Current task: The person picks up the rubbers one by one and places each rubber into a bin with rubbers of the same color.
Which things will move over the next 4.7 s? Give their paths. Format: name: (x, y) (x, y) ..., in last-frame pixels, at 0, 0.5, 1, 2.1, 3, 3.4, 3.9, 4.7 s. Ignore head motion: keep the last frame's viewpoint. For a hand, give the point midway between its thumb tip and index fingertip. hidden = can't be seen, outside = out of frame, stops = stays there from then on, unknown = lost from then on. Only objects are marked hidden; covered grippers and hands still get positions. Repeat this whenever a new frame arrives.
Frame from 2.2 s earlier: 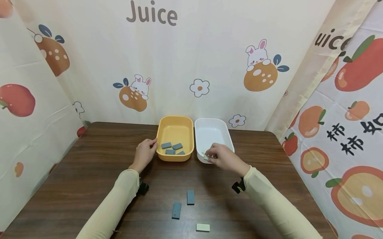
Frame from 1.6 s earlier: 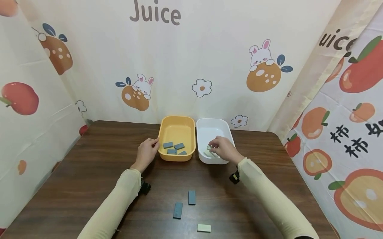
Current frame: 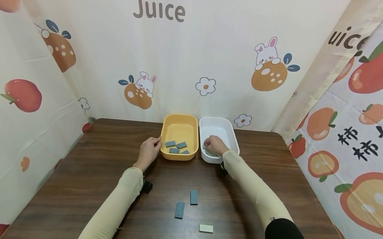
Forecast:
left hand: (161, 140) (161, 140) (160, 140) (161, 140) (161, 140) (161, 140) (172, 143) (192, 169)
right hand: (205, 146) (212, 144) (220, 142) (238, 143) (238, 150) stops

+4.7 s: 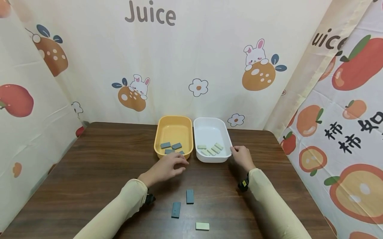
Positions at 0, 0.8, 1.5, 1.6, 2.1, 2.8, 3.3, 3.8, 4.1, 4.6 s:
blue-gray rubber: (190, 197) (190, 197) (190, 197) (190, 197) (190, 197) (192, 191) (191, 180) (189, 168) (186, 160) (182, 151)
left hand: (186, 168) (194, 193) (193, 204) (192, 205) (193, 205) (195, 196) (194, 184) (191, 172) (189, 164) (186, 154)

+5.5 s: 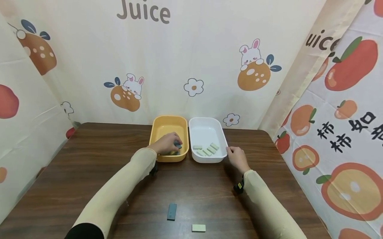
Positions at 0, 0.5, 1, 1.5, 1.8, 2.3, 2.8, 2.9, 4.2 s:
left hand: (180, 148) (182, 147) (180, 147) (174, 144) (168, 142) (169, 140) (163, 138) (162, 138) (150, 143)

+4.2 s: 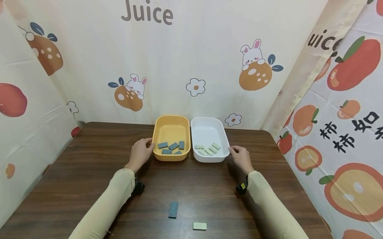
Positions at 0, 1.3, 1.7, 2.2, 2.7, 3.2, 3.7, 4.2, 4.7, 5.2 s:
light green rubber: (200, 226) (200, 226) (200, 226) (200, 226) (198, 225) (197, 223) (199, 211) (201, 186) (204, 164) (206, 152)
right hand: (230, 149) (212, 179) (199, 205) (193, 226) (194, 230) (193, 227) (195, 216) (199, 189) (203, 166) (204, 154)

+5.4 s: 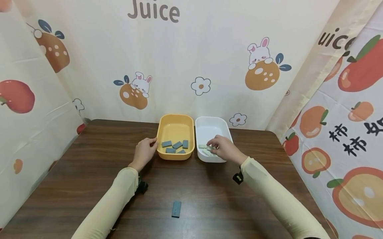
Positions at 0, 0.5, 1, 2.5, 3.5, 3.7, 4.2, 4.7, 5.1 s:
light green rubber: (211, 148) (211, 142) (211, 139) (208, 145) stops
right hand: (209, 150) (210, 143) (211, 139) (209, 142) (223, 137) (227, 136) (233, 139) (236, 144) (235, 148)

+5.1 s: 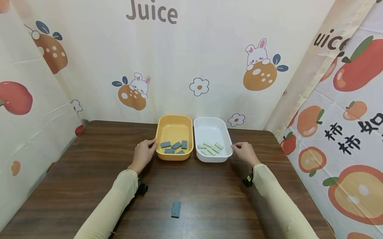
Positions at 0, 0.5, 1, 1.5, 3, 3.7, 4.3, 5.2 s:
left hand: (155, 142) (155, 141) (155, 142) (156, 143) (181, 176) (184, 199) (181, 212) (181, 214)

